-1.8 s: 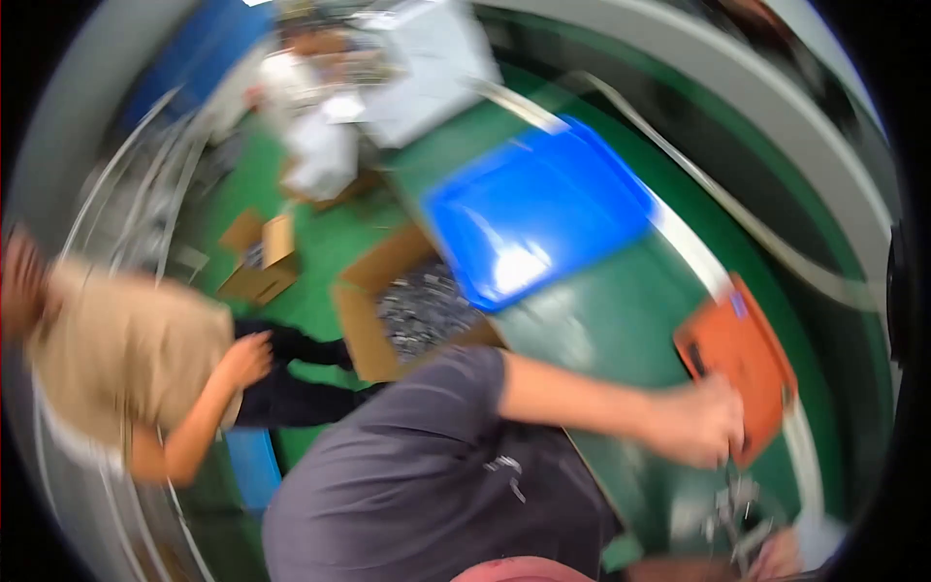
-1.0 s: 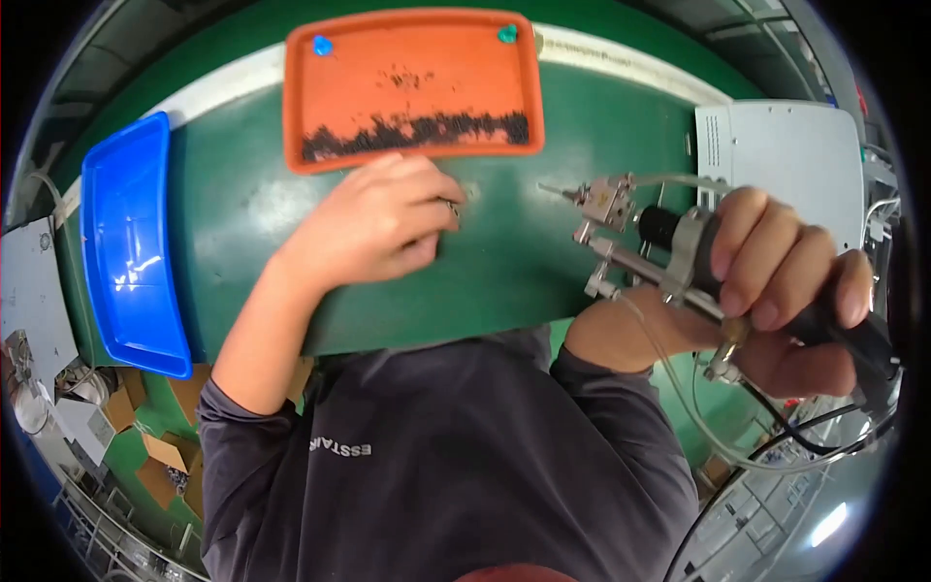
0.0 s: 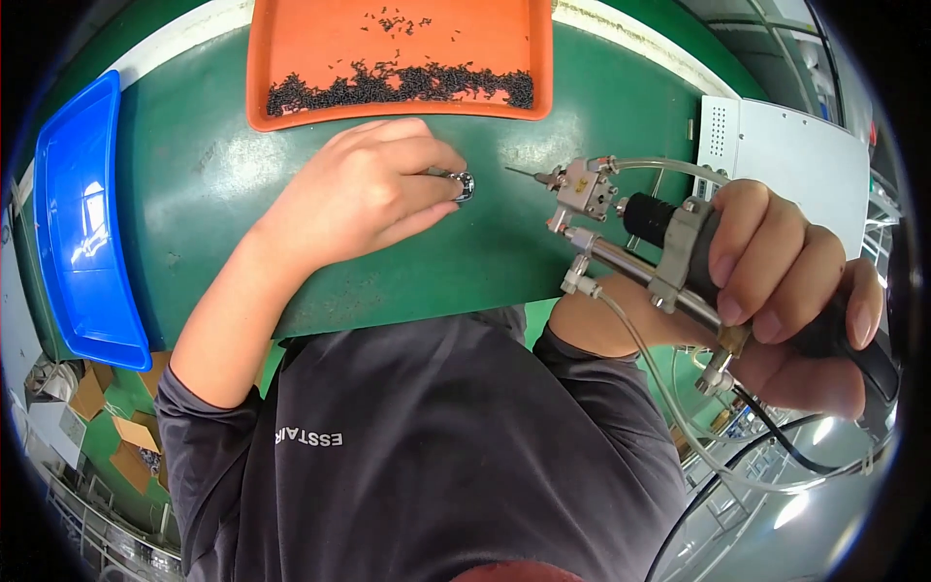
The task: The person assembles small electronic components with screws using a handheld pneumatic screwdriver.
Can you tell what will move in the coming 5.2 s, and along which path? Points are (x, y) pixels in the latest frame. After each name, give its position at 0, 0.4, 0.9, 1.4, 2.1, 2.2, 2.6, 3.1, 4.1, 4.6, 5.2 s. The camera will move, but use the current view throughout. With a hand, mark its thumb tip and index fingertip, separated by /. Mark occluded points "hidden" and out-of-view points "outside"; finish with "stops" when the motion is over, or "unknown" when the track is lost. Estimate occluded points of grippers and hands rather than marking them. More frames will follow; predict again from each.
pneumatic screwdriver: (687, 244) (640, 242) (614, 230) (714, 267) (616, 246) (615, 246) (605, 254) (596, 245) (683, 274) (698, 241) (729, 217)
small round electronic component: (461, 186) (460, 186) (461, 181) (455, 181) (460, 178) (462, 178) (461, 181) (473, 172) (90, 171) (50, 145) (50, 145)
left hand: (438, 206)/(443, 187) (438, 203)/(443, 185) (441, 200)/(446, 183) (436, 202)/(447, 187) (437, 197)/(448, 180) (438, 196)/(449, 179) (439, 201)/(447, 183) (448, 197)/(453, 180) (110, 162)/(103, 154) unknown
right hand: (824, 463)/(857, 380) (778, 440)/(831, 360) (788, 447)/(800, 312) (841, 447)/(878, 366) (775, 483)/(811, 380) (759, 466)/(794, 374) (748, 487)/(792, 392) (745, 511)/(803, 369) (786, 390)/(802, 306) (799, 390)/(831, 331) (824, 372)/(843, 362)

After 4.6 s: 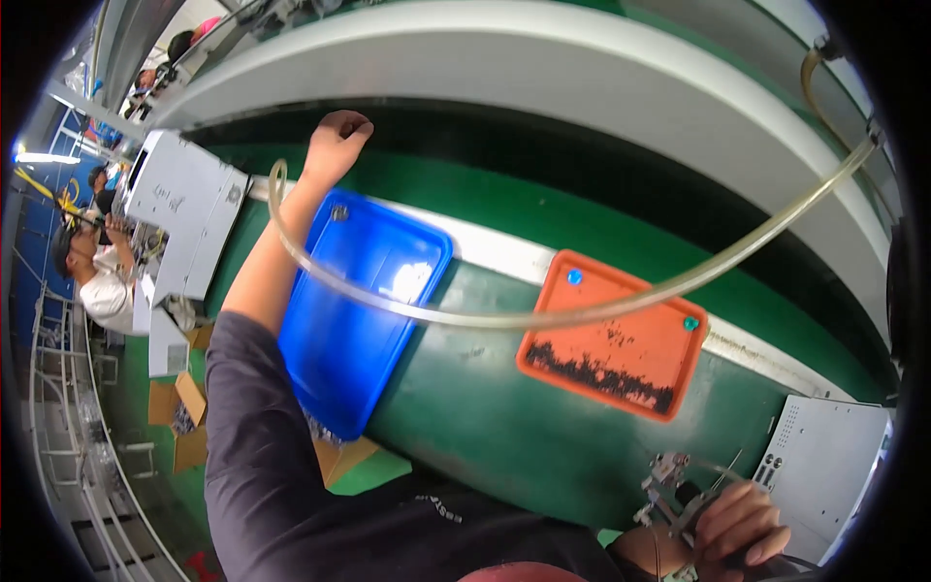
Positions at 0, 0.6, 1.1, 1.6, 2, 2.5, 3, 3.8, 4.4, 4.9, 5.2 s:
pneumatic screwdriver: (698, 509) (707, 502) (705, 505) (684, 527) (698, 534) (681, 522) (671, 513) (653, 504) (684, 517) (655, 514) (645, 511)
left hand: (357, 129)/(350, 125) (442, 30)/(434, 12) (543, 56)/(540, 40) (403, 68)/(398, 54) (556, 435)/(582, 410) (575, 457)/(590, 448) stops
right hand: outside/(754, 553) (745, 572)/(745, 562) outside/(736, 562) outside/(725, 575) outside/(765, 568) outside/(746, 565) outside/(727, 568) outside/(710, 555) outside/(750, 557) outside/(717, 567) outside/(699, 565)

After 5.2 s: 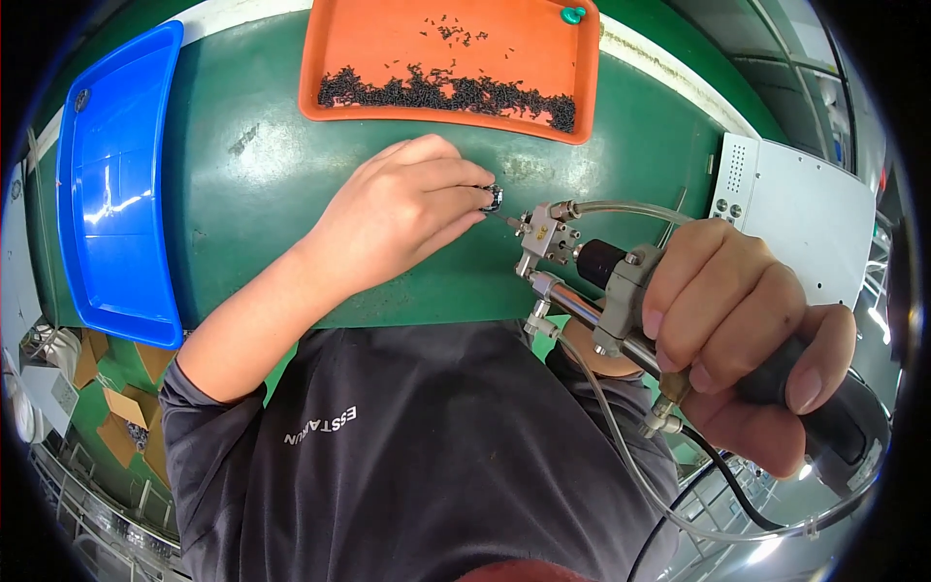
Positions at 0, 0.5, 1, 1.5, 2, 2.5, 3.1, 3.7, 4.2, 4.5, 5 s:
pneumatic screwdriver: (633, 288) (622, 292) (611, 277) (706, 353) (704, 310) (721, 277) (724, 291) (692, 282) (660, 265) (656, 254) (711, 295)
small round electronic component: (493, 198) (489, 192) (485, 186) (388, 155) (101, 84) stops
small round electronic component: hidden hidden hidden hidden hidden hidden (445, 190) (487, 193) (493, 193) stops
right hand: (760, 505)/(803, 413) (746, 517)/(790, 430) (746, 519)/(788, 412) (783, 457)/(815, 398) (786, 431)/(816, 369) (766, 459)/(827, 380) (803, 451)/(847, 383) (782, 474)/(833, 392) (782, 466)/(826, 374) (795, 439)/(810, 340) (821, 450)/(851, 392)

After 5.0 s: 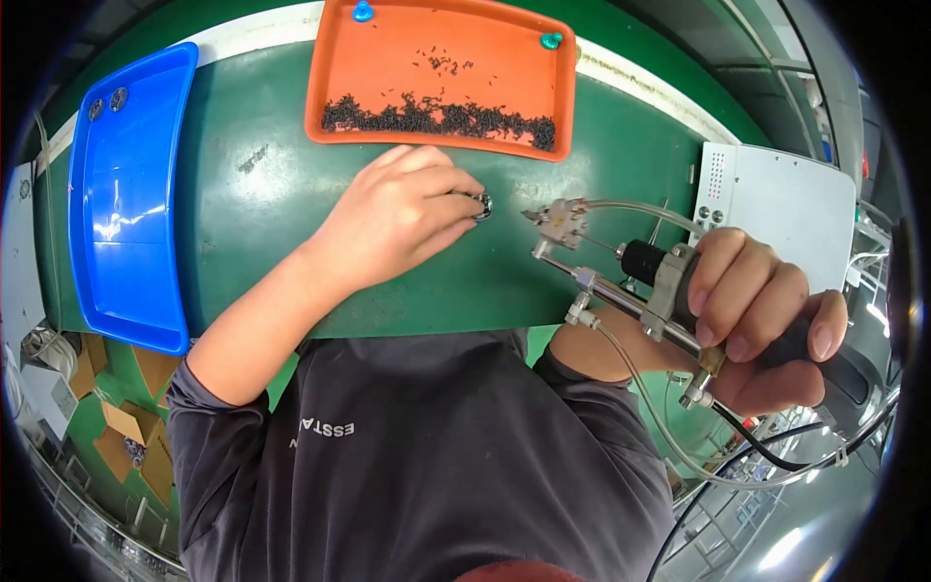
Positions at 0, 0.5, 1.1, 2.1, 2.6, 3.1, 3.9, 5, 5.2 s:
pneumatic screwdriver: (675, 282) (635, 280) (686, 294) (672, 279) (618, 269) (604, 262) (673, 323) (651, 281) (628, 251)
small round electronic component: (482, 205) (487, 205) (483, 207) (489, 211) (493, 211) (391, 158) (208, 90) (159, 91) (159, 91)
left hand: (460, 224)/(475, 208) (476, 238)/(487, 216) (446, 127)/(451, 97) (466, 229)/(476, 212) (470, 231)/(480, 211) unknown
right hand: (807, 417)/(825, 352) (774, 442)/(791, 362) (789, 461)/(805, 395) (804, 428)/(827, 341) (766, 459)/(792, 356) (729, 462)/(755, 345) (769, 429)/(794, 367) (768, 415)/(734, 356) (766, 405)/(742, 312)

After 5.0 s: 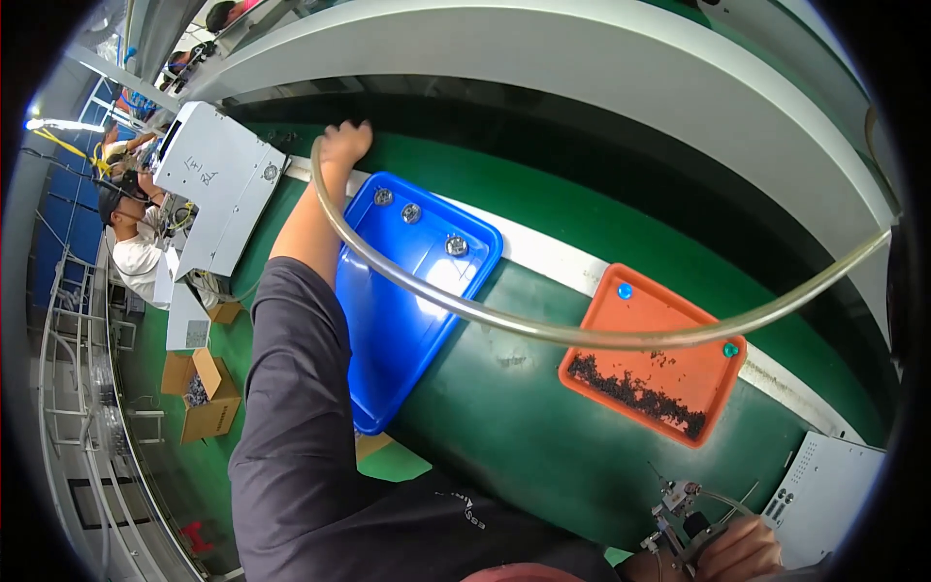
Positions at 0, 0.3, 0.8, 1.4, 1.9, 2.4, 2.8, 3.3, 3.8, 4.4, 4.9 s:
pneumatic screwdriver: (700, 540) (699, 519) (682, 478) (704, 543) (727, 534) (724, 536) (705, 531) (696, 527) (695, 524) (715, 542) (697, 533)
small round electronic component: hidden hidden hidden (428, 112) (600, 444) (639, 462) stops
left hand: (372, 118)/(349, 116) (338, 129)/(316, 130) (322, 123)/(299, 131) (439, 121)/(435, 108) (566, 471)/(596, 453) (609, 470)/(640, 456) (618, 468)/(630, 459) (619, 468)/(630, 459) unknown
right hand: outside outside/(740, 568) outside/(756, 568) outside unknown

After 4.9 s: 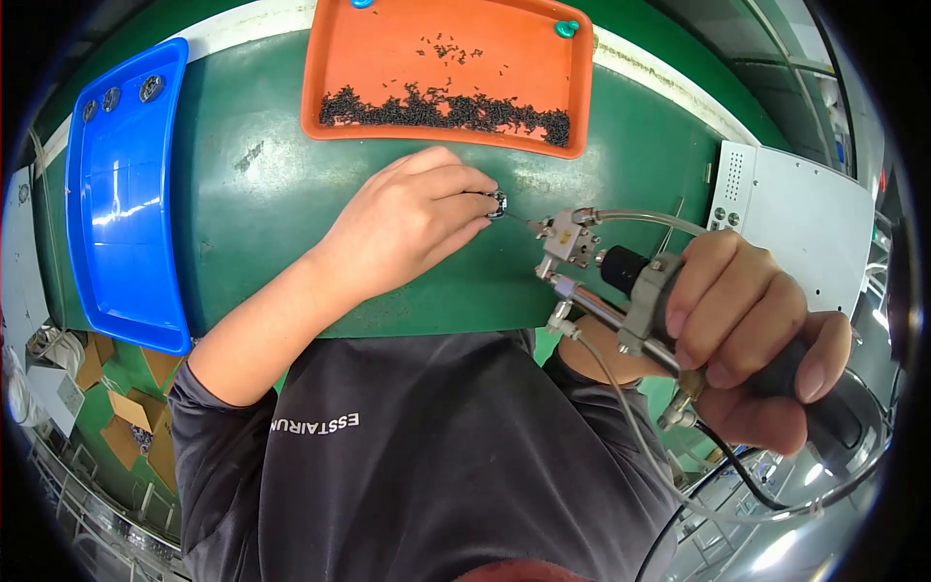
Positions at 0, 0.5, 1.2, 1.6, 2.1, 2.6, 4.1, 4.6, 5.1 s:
pneumatic screwdriver: (653, 291) (619, 292) (688, 344) (661, 321) (645, 302) (685, 291) (651, 275) (641, 271) (656, 290)
small round electronic component: (496, 204) (446, 179) (354, 141) (233, 102) (138, 85) stops
right hand: (775, 463)/(807, 387) (749, 490)/(787, 401) (774, 464)/(803, 404) (753, 440)/(776, 366) (741, 449)/(776, 373) (734, 465)/(791, 377) (757, 468)/(793, 384) (750, 471)/(782, 389) (777, 446)/(801, 362)

